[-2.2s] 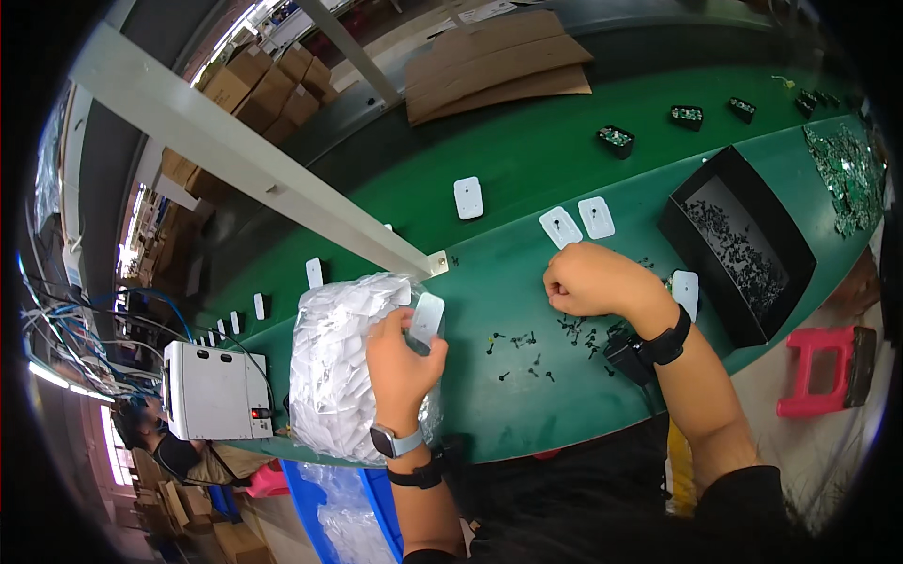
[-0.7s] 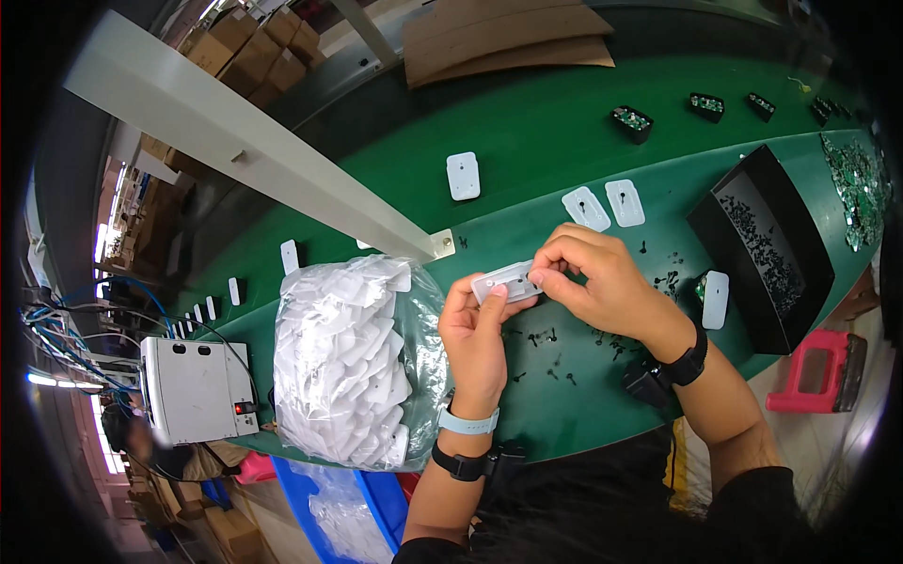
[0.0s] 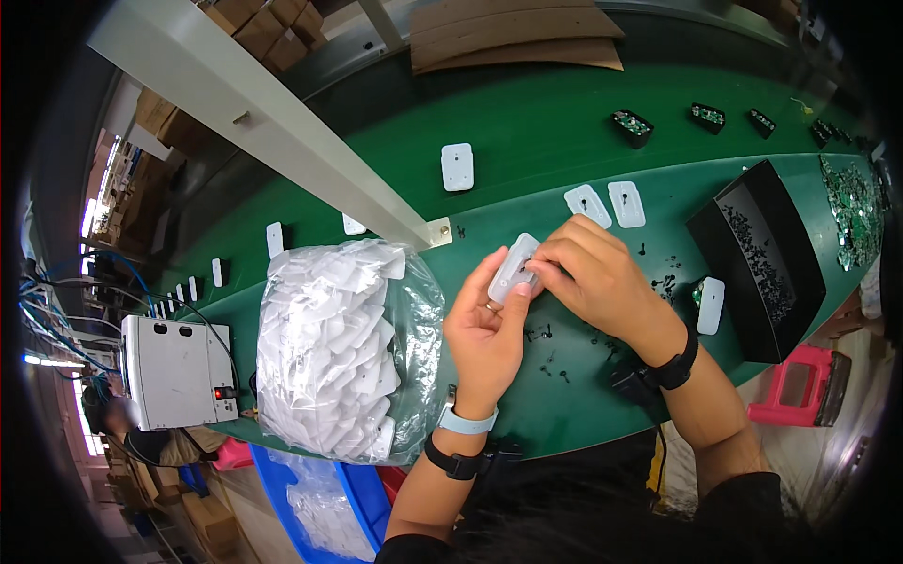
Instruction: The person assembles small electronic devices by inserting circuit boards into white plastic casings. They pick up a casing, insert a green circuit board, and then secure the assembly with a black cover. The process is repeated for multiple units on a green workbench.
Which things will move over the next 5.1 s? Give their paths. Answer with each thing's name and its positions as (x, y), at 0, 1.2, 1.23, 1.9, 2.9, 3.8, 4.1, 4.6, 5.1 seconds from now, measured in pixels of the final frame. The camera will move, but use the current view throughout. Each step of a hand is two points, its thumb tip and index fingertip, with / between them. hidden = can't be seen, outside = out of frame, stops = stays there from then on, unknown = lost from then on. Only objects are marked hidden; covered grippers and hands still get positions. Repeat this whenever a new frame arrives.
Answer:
white plastic cover: (514, 268) (508, 280) (509, 279) (513, 279) (482, 270) (526, 262) (530, 263) (520, 268) (567, 145)
black casing with circuit board: (631, 128) (631, 128) (631, 128) (631, 128) (556, 129) (548, 268) (549, 270) (543, 268) hidden
small black pin: (522, 268) (518, 280) (520, 281) (520, 279) (484, 261) hidden hidden hidden hidden
left hand: (524, 285)/(501, 246) (512, 290)/(497, 262) (513, 290)/(499, 262) (510, 289)/(500, 264) (483, 272)/(489, 254) (517, 282)/(525, 253) (524, 286)/(528, 256) (541, 287)/(507, 251) (532, 280)/(520, 265)
right hand: (538, 269)/(546, 261) (538, 286)/(546, 279) (540, 285)/(547, 279) (533, 281)/(544, 268) (564, 148)/(567, 116) (544, 270)/(542, 236) (544, 271)/(540, 238) (546, 257)/(549, 234) (584, 134)/(578, 123)

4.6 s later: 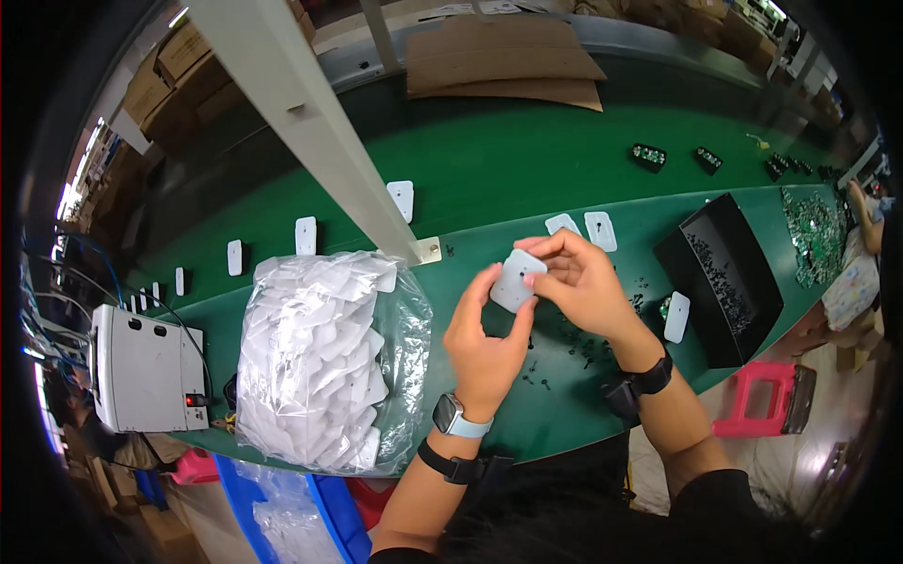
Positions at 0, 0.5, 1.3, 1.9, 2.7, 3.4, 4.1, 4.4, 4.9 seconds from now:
white plastic cover: (518, 279) (554, 175) (536, 177) stops
white plastic cover: hidden hidden hidden hidden hidden (471, 307) (507, 293) stops
small black pin: hidden hidden hidden hidden (534, 293) (528, 291) (517, 294) (512, 295) (512, 304)
left hand: (525, 302)/(496, 268) (517, 296)/(507, 282) (512, 296)/(506, 289) (450, 315)/(445, 305) (382, 292)/(374, 294) (450, 308)/(446, 300) (503, 302)/(490, 270) (502, 304)/(488, 271) (509, 307)/(491, 277)
right hand: (532, 274)/(534, 254) (564, 167)/(560, 156) (611, 240)/(611, 239) (597, 270)/(596, 267) (549, 300)/(546, 296) (541, 300)/(540, 294) (529, 307)/(534, 297) (526, 307)/(532, 298) (521, 313)/(524, 280)

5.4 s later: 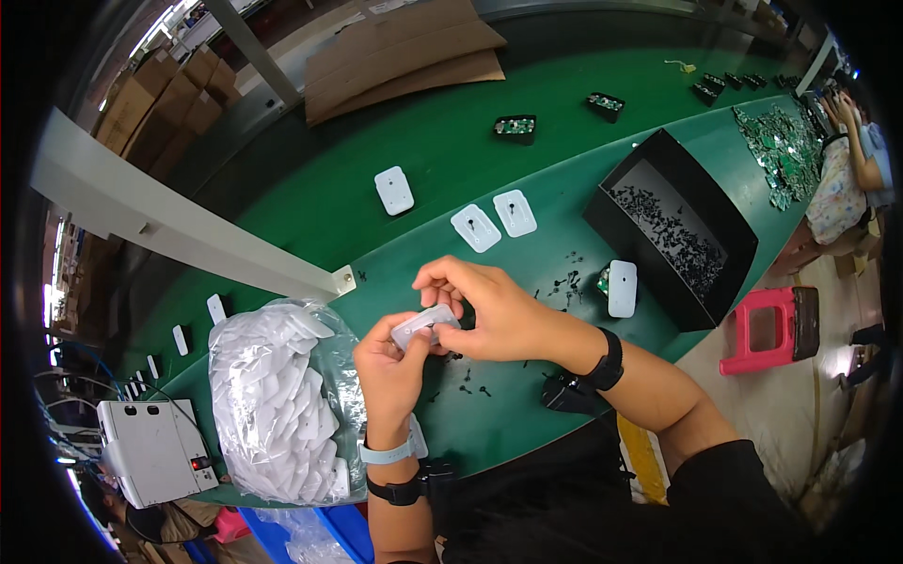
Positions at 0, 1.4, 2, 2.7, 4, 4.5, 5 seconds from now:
white plastic cover: (425, 327) (449, 246) (438, 251) stops
white plastic cover: (419, 437) hidden hidden (407, 438) (437, 286) (415, 284) (376, 278)
black casing with circuit board: (514, 130) (514, 130) (514, 130) (514, 130) (514, 130) (514, 130) (422, 170)
small black pin: (430, 327) (446, 241) (436, 249) stops
left hand: (424, 328)/(423, 315) (401, 303)/(393, 295) (391, 306)/(387, 301) (427, 432)/(398, 429) (447, 303)/(422, 273) (423, 285)/(425, 270) (386, 274)/(398, 257)
right hand: (438, 328)/(419, 286) (453, 232)/(438, 225) (472, 244)/(469, 240) (522, 274)/(522, 271) (452, 279)/(458, 263) (429, 252)/(435, 231) (445, 179)/(439, 144)

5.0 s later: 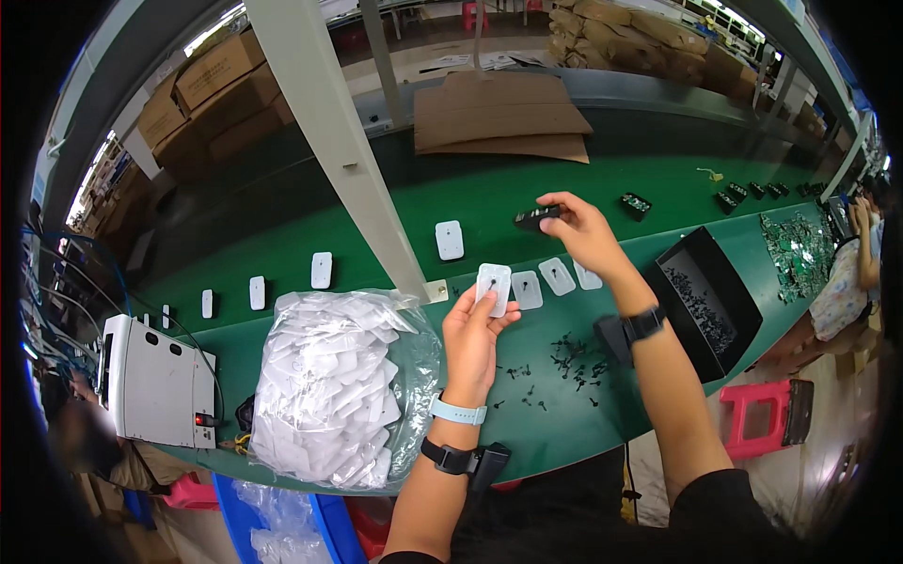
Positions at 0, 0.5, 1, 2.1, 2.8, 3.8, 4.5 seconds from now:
white plastic cover: (492, 289) (508, 289) (517, 296) (517, 295) (534, 299) (497, 232) (466, 236)
black casing with circuit board: (536, 219) (553, 288) (545, 290) (546, 291) (546, 301) (508, 227) hidden
left hand: (491, 291)/(500, 281) (499, 296)/(510, 283) (518, 312)/(517, 294) (522, 316)/(518, 294) (536, 317)/(523, 290) (538, 306)/(534, 298) (398, 415)/(390, 397)
right hand: (549, 231)/(549, 203) (549, 284)/(550, 268) (541, 291)/(546, 274) (542, 294)/(544, 277) (539, 309)/(538, 272) (501, 234)/(501, 210) (519, 372)/(516, 368)

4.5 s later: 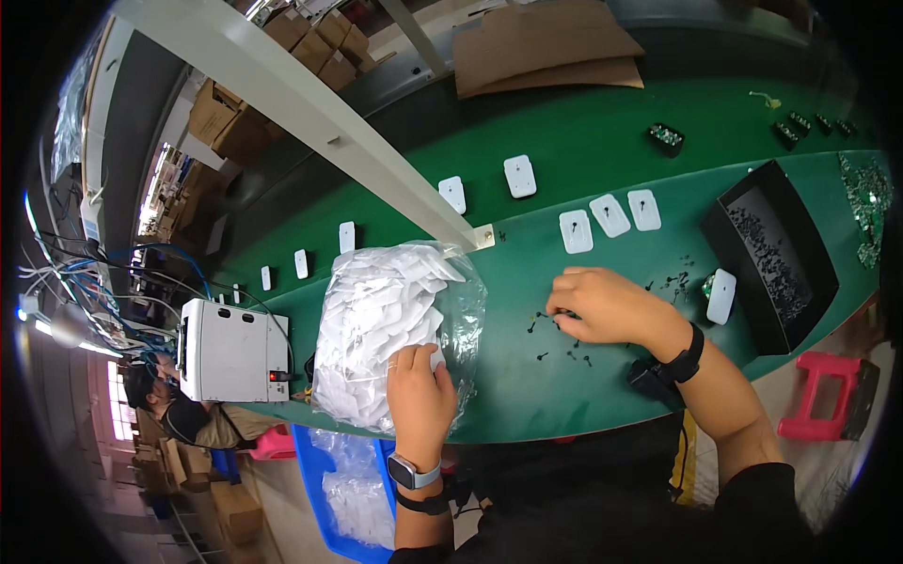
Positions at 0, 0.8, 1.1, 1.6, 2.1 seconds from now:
white plastic cover: hidden hidden (445, 315) (487, 253) (510, 260)
left hand: (443, 365)/(435, 348) (428, 328)/(424, 319) (433, 325)/(430, 318) (471, 260)/(476, 252) (499, 264)/(500, 258)
right hand: (563, 322)/(562, 317) (546, 320)/(546, 314) (558, 314)/(555, 310) (550, 365)/(553, 356) (552, 340)/(551, 330)

